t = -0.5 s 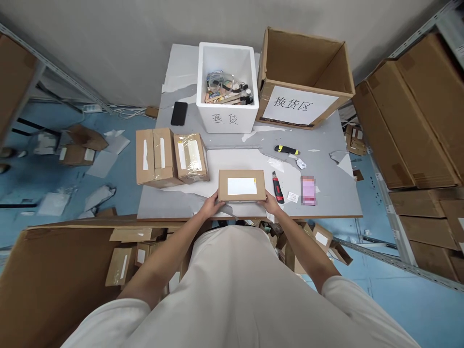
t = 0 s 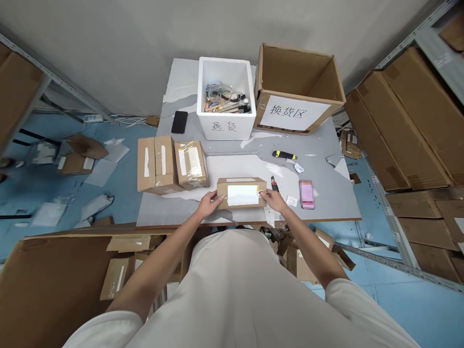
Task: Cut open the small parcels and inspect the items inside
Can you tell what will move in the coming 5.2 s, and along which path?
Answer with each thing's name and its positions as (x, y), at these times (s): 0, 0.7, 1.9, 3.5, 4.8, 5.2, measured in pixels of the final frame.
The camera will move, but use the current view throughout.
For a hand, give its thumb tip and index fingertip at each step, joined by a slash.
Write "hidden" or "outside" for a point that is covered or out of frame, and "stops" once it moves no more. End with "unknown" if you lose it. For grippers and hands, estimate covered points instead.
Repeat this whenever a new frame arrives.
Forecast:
left hand: (223, 198)/(222, 194) (224, 196)/(222, 197) (224, 211)/(224, 200) unknown
right hand: (261, 195)/(259, 193) (259, 194)/(259, 196) (263, 212)/(259, 195) (258, 211)/(258, 198) (266, 188)/(261, 190) (262, 203)/(260, 192)

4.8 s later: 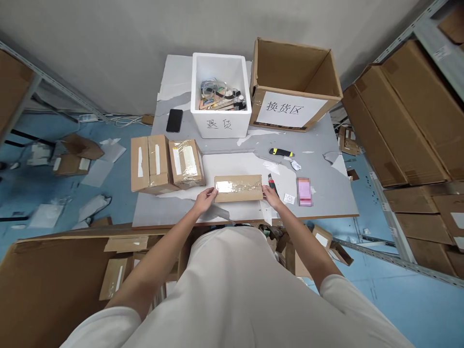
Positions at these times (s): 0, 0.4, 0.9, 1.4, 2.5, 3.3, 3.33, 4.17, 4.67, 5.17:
red and black utility knife: (272, 183) (272, 183) (275, 183) (236, 177) (263, 186) (278, 192) (278, 192) (276, 190) (273, 194) (272, 205)
left hand: (218, 192)/(216, 191) (223, 203)/(221, 195) (218, 198)/(210, 187) (224, 203)/(232, 196) (222, 202)/(230, 196) (232, 206)/(230, 176) (232, 206)/(230, 176) (232, 202)/(230, 176) stops
right hand: (263, 187)/(258, 188) (258, 202)/(256, 191) (270, 195)/(275, 189) (251, 187)/(243, 175) (280, 190)/(263, 186) (275, 200)/(273, 192) (275, 200)/(273, 192) (276, 199)/(271, 191) (275, 203)/(271, 195) (274, 212)/(270, 203)

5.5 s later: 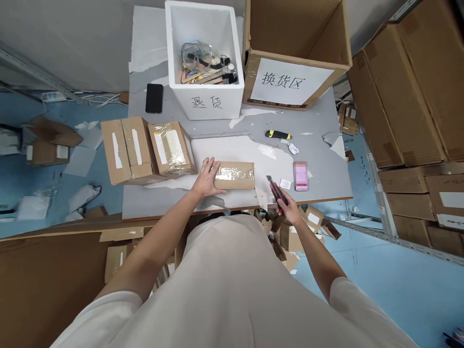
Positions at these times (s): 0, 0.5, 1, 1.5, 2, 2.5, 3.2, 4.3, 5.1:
red and black utility knife: (276, 192) (261, 180) (256, 146) (258, 148) (258, 188) (260, 148) (268, 178) (271, 187) (261, 171)
left hand: (226, 194)/(221, 162) (207, 168)/(206, 159) (214, 185)/(211, 185) (220, 183)/(215, 179) (223, 153)/(222, 146) (210, 181)/(206, 182) (230, 188)/(226, 154) (229, 185)/(225, 156) (211, 185)/(210, 178)
right hand: (276, 199)/(275, 189) (256, 186)/(259, 183) (252, 152)/(256, 149) (252, 156)/(256, 153) (254, 190)/(257, 190) (257, 152)/(259, 149) (269, 183)/(269, 170) (274, 194)/(268, 182) (253, 181)/(259, 176)

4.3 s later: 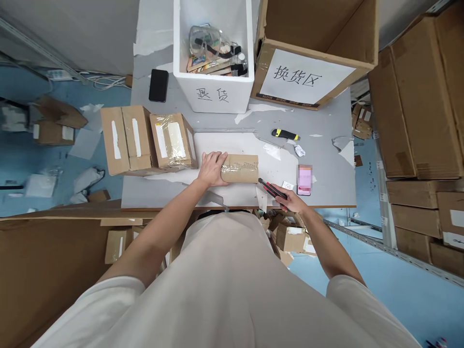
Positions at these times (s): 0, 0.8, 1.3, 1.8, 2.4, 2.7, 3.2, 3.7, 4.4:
oblong cardboard parcel with white labels: (236, 168) (233, 166) (233, 174) (233, 175) (233, 178) (234, 169) stops
red and black utility knife: (273, 190) (263, 173) (263, 168) (261, 187) (270, 167) (267, 161) (237, 165) (221, 168) (271, 173)
left hand: (229, 184)/(227, 154) (211, 182)/(211, 175) (211, 168)/(210, 175) unknown
right hand: (274, 198)/(270, 184) (254, 182)/(261, 178) (255, 172)/(261, 174) (253, 197)/(259, 192) (259, 174)/(266, 178) (257, 168)/(264, 169) (245, 173)/(238, 161) (237, 172)/(220, 166) (289, 178)/(269, 171)

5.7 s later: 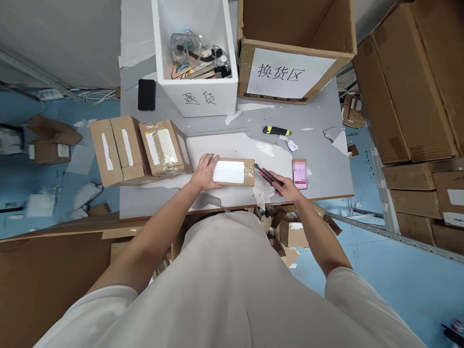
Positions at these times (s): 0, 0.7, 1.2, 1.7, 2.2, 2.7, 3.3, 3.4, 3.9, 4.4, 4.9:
oblong cardboard parcel with white labels: (231, 171) (232, 172) (234, 162) (230, 167) (229, 174) (230, 175) (224, 170) (226, 170) (228, 168) (228, 169) (229, 164)
red and black utility knife: (269, 177) (268, 190) (282, 183) (263, 158) (243, 143) (255, 195) (261, 170) (263, 164) (263, 177) (263, 178) (260, 203)
left hand: (223, 188)/(220, 157) (224, 187)/(221, 157) (226, 181)/(219, 152) (208, 167)/(207, 167) (219, 197)/(219, 197) (218, 152)/(219, 147) (204, 180)/(197, 169) (211, 179)/(207, 158) (223, 187)/(218, 155) (223, 185)/(218, 156) (225, 182)/(217, 154)
right hand: (272, 184)/(268, 172) (270, 196)/(266, 185) (280, 191)/(285, 181) (256, 163)/(261, 162) (238, 150)/(244, 146) (251, 201)/(255, 198) unknown

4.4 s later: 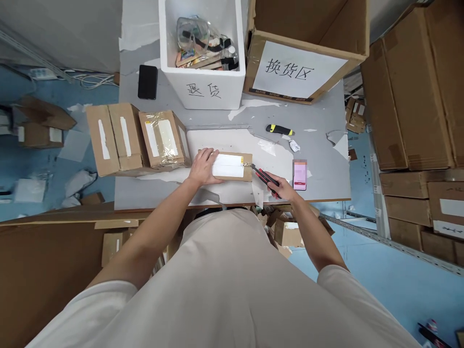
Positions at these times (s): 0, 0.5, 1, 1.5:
red and black utility knife: (265, 177) (260, 202) (268, 173) (265, 171)
left hand: (223, 182)/(220, 151) (226, 179)/(219, 149) (223, 181)/(219, 153) (212, 179)/(214, 162)
right hand: (268, 184)/(265, 172) (266, 204)/(261, 193) (269, 182)/(272, 171) (261, 183)/(268, 173)

